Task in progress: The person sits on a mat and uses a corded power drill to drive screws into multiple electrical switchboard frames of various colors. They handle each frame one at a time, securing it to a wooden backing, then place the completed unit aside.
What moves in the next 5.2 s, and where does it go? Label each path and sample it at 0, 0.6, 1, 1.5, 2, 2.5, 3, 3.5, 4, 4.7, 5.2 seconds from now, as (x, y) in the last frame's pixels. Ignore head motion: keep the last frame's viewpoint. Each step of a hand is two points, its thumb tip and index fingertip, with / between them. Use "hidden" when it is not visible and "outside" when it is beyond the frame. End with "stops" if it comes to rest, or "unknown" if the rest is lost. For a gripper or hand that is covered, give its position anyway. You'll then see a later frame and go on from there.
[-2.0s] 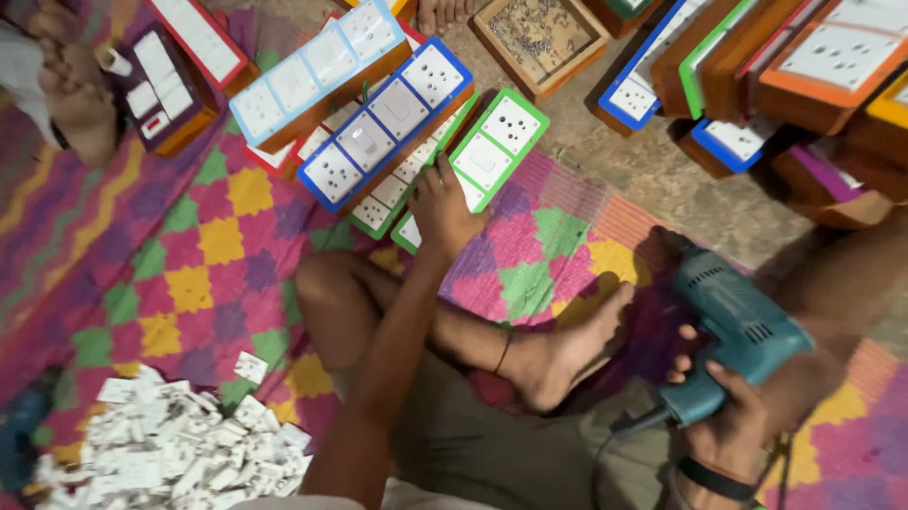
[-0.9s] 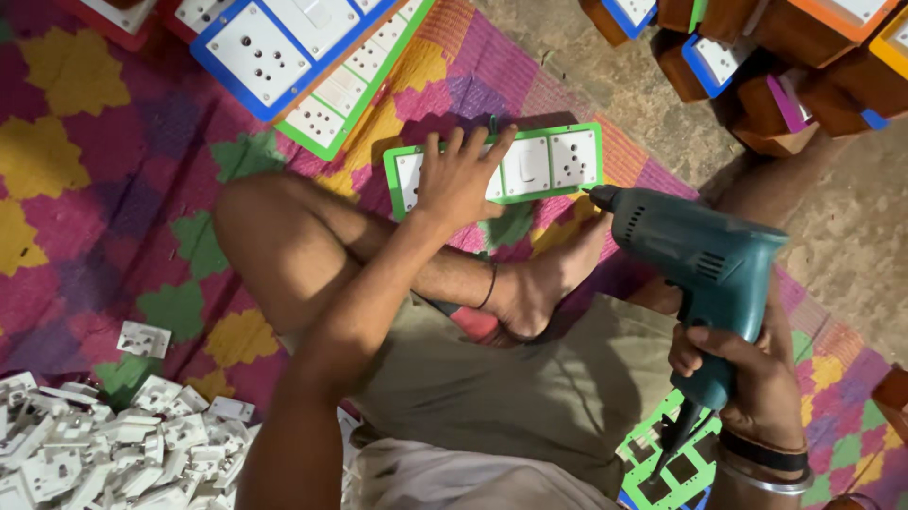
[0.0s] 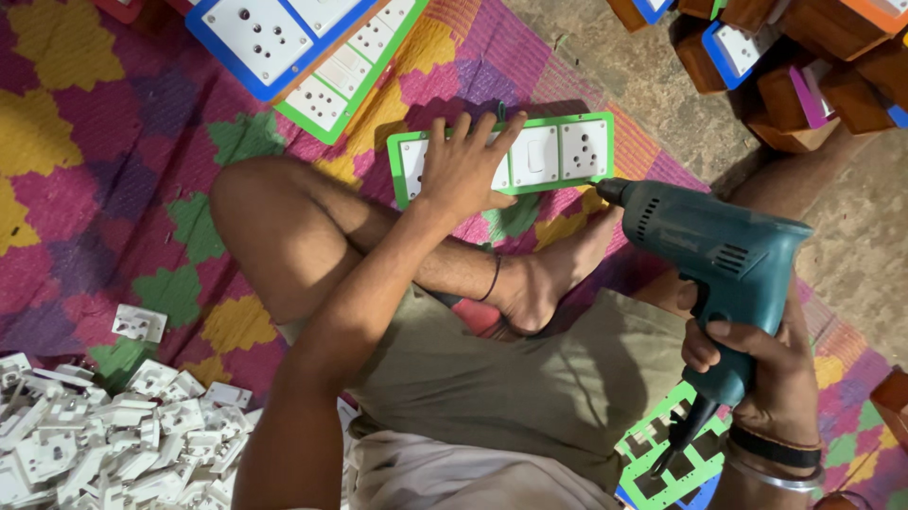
teal corded power drill: (721, 255) (718, 235) (707, 222) (708, 215) (718, 154) (729, 134) (731, 127) (741, 109) (750, 85) (753, 110) (691, 125)
green-framed switchboard: (502, 159) (504, 160) (506, 162) (507, 157) (509, 161) (512, 163) (513, 160) (516, 160) (516, 157) (535, 153) (590, 139)
left hand: (507, 203)/(520, 113) (510, 204)/(521, 113) (508, 204)/(520, 115) (509, 200)/(521, 112) (512, 202)/(506, 117) (512, 199)/(510, 117) (516, 200)/(510, 117) (514, 198)/(512, 116) (514, 197)/(512, 113) (483, 194)/(486, 104) (511, 200)/(508, 109)
right hand: (719, 328)/(726, 263) (713, 298)/(742, 214) (697, 290)/(719, 235) (704, 268)/(726, 179) (730, 230)/(760, 129) (734, 202)/(753, 117) (741, 199)/(759, 115) (751, 171)/(760, 102) (762, 148)/(772, 82) (764, 179)/(774, 78) (709, 215)/(729, 82)

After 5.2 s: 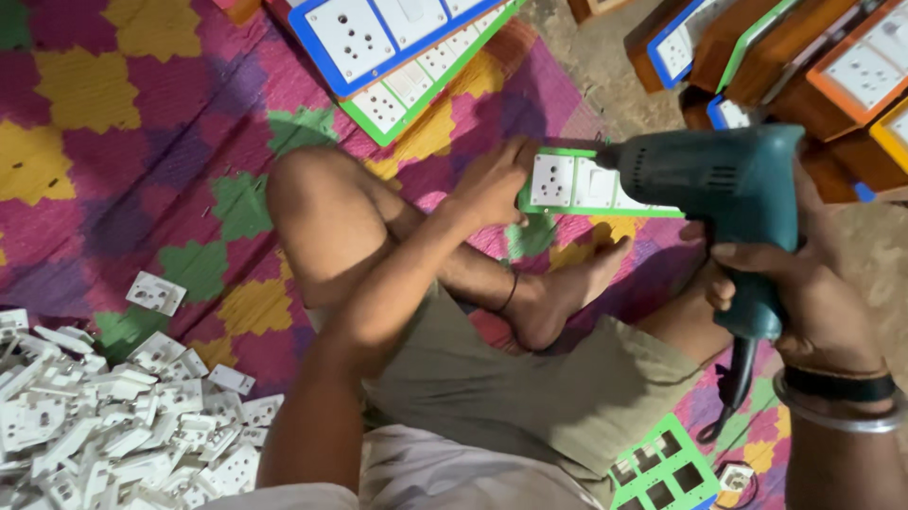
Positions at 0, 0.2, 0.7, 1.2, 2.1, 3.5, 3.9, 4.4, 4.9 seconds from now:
teal corded power drill: (721, 180) (685, 169) (676, 164) (665, 162) (671, 152) (661, 249) (656, 244) (652, 239) (683, 254)
right hand: (728, 255)/(753, 151) (693, 240)/(705, 135) (684, 227)/(698, 129) (664, 223)/(691, 133) (676, 205)/(684, 129) (667, 322)/(680, 238) (661, 316)/(680, 223) (659, 307)/(675, 217) (694, 323)/(712, 236)

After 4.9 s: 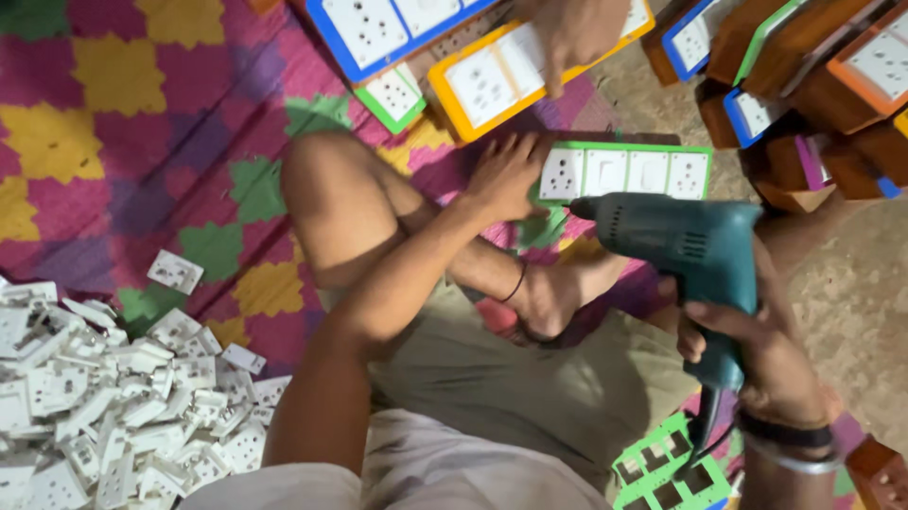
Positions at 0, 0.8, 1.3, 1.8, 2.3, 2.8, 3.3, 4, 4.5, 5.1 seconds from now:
teal corded power drill: (688, 248) (774, 285) (744, 264) (774, 259) (758, 286) (799, 351) (767, 346) (766, 346) (764, 332) (754, 312)
green-framed switchboard: (626, 174) (709, 175) outside outside outside hidden hidden hidden hidden hidden
yellow-framed switchboard: (532, 60) (532, 60) (532, 60) (549, 55) (541, 65) (547, 210) (553, 218) stops
left hand: (542, 214)/(547, 136) (607, 227)/(586, 165) outside (673, 22)/outside (579, 116)/(547, 35) (556, 250)/(579, 176) (569, 254)/(587, 181) (569, 257)/(586, 183) (575, 264)/(587, 184) (567, 263)/(586, 186)
right hand: (699, 318)/(718, 230) (757, 332)/(757, 288) (723, 301)/(714, 271) (769, 299)/(742, 263) (743, 324)/(738, 292) (768, 423)/(822, 354) (747, 420)/(799, 340) (745, 418)/(792, 336) (754, 405)/(794, 331) (744, 377)/(776, 292)

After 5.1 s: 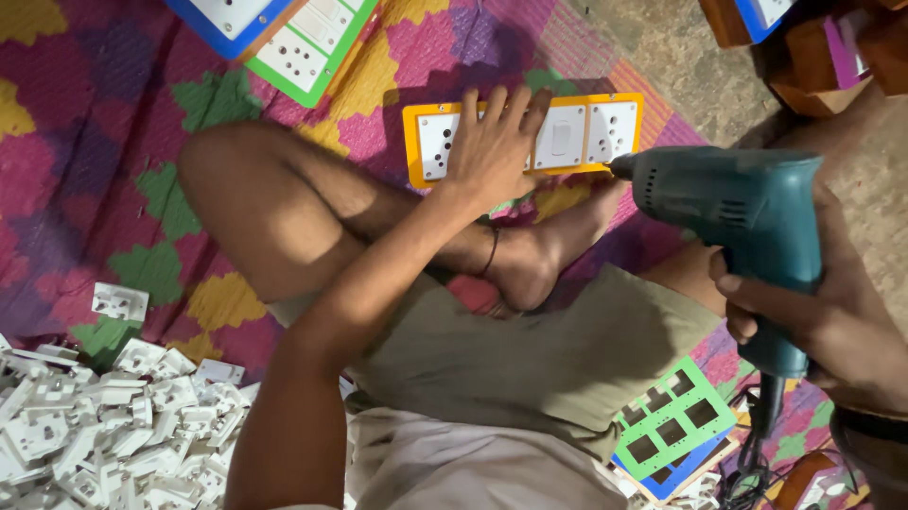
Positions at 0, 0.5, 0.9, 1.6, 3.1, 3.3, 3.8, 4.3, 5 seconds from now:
teal corded power drill: (738, 210) (726, 205) (759, 201) (780, 102) (781, 73) (771, 82) (800, 109) (681, 79) (682, 63)
yellow-framed switchboard: (522, 139) (522, 140) (524, 142) (525, 142) (531, 138) (529, 137) (569, 127) (618, 117) (615, 114)
left hand: (536, 183)/(541, 88) (537, 181)/(539, 90) (531, 182)/(540, 90) (541, 182)/(540, 90) (546, 179)/(545, 90) (547, 179)/(546, 88) (502, 160)/(502, 77) (529, 155)/(534, 81) (529, 155)/(529, 69)
right hand: (727, 286)/(765, 181) (717, 273)/(750, 163) (757, 273)/(796, 158) (775, 190)/(826, 63) (782, 152)/(826, 50) (772, 160)/(812, 39) (785, 196)/(847, 47) (685, 172)/(720, 7) (687, 155)/outside

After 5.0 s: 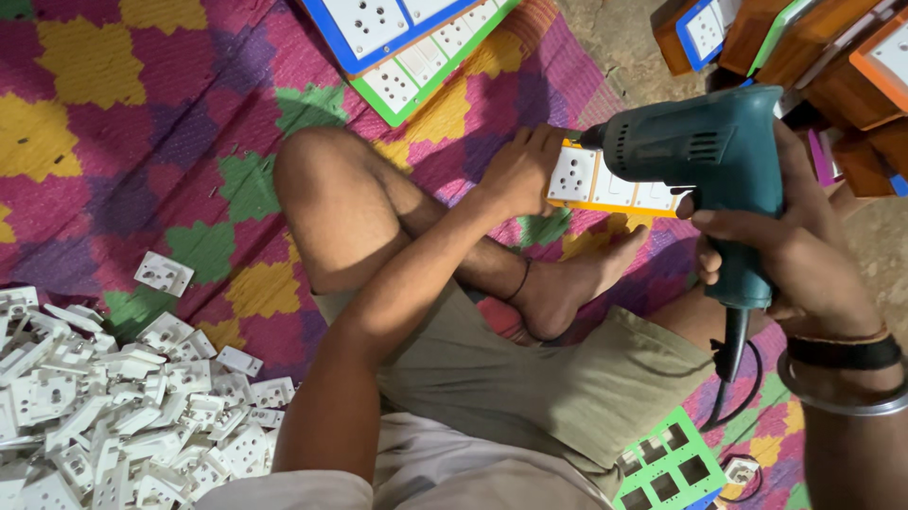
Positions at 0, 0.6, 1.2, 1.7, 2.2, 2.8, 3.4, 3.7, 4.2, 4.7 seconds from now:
teal corded power drill: (707, 153) (695, 136) (687, 142) (687, 238) (685, 239) (673, 234) (663, 227) (705, 233) (773, 283) (736, 266)
yellow-framed switchboard: (630, 187) (628, 181) (630, 182) (629, 169) (629, 167) (625, 165) (629, 164) (649, 160) (820, 208) outside
left hand: (547, 208)/(562, 137) (552, 202)/(562, 133) (556, 199)/(561, 136) (556, 204)/(558, 126) (555, 200)/(556, 122) (544, 202)/(556, 119) (546, 199)/(556, 118) (556, 190)/(563, 112) (561, 210)/(561, 122) outside
right hand: (704, 223)/(745, 107) (691, 204)/(724, 98) (686, 210)/(720, 99) (685, 315)/(724, 202) (687, 322)/(727, 215) (673, 310)/(708, 203) (663, 301)/(696, 193) (709, 306)/(754, 207) (753, 332)/(753, 293) (710, 303)/(712, 279)

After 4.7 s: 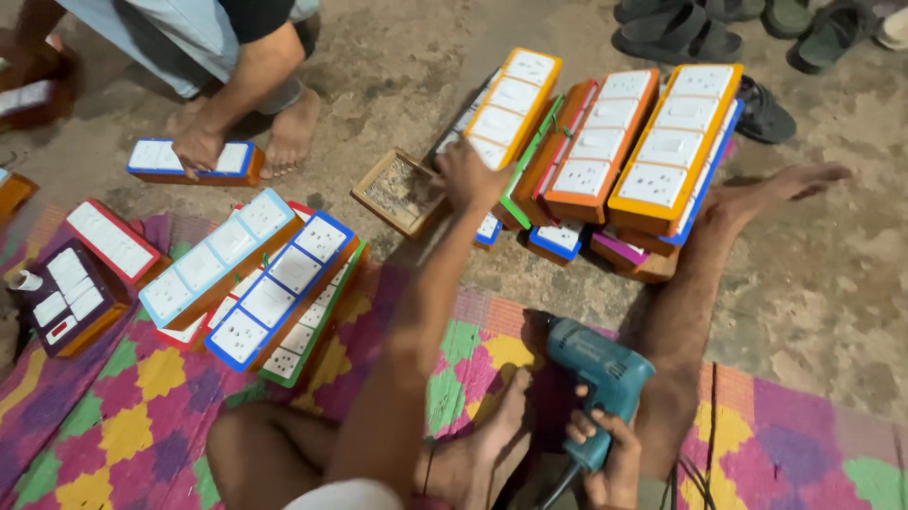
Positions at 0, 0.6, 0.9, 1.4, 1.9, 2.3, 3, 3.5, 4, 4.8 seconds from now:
teal corded power drill: (602, 371) (598, 346) (586, 358) (586, 368) (583, 378) (570, 380) (583, 377) (586, 379) (548, 404) (518, 385)
yellow-framed switchboard: (504, 113) (425, 168) (425, 168) (425, 168) (425, 168) hidden hidden hidden hidden hidden
blue-framed switchboard: (193, 159) (193, 159) (193, 159) (266, 209) (272, 227) (423, 338) (430, 358) (434, 360) (456, 368) (469, 369)
left hand: (509, 171)/(456, 137) (314, 275)/(260, 235) (308, 288)/(262, 255) (289, 275)/(239, 242) (268, 286)/(208, 237) (402, 386)/(372, 323) (445, 383)/(463, 361) (447, 390)/(460, 359) (441, 398)/(408, 342) (440, 394)/(413, 343)
right hand: (599, 418)/(597, 392) (608, 383)/(586, 361) (592, 395)/(574, 370) (591, 402)/(582, 371) (580, 410)/(576, 382) (575, 409)/(564, 389) (589, 412)/(576, 393) (588, 414)/(578, 395) (555, 468)/(573, 386) (526, 442)/(536, 367)

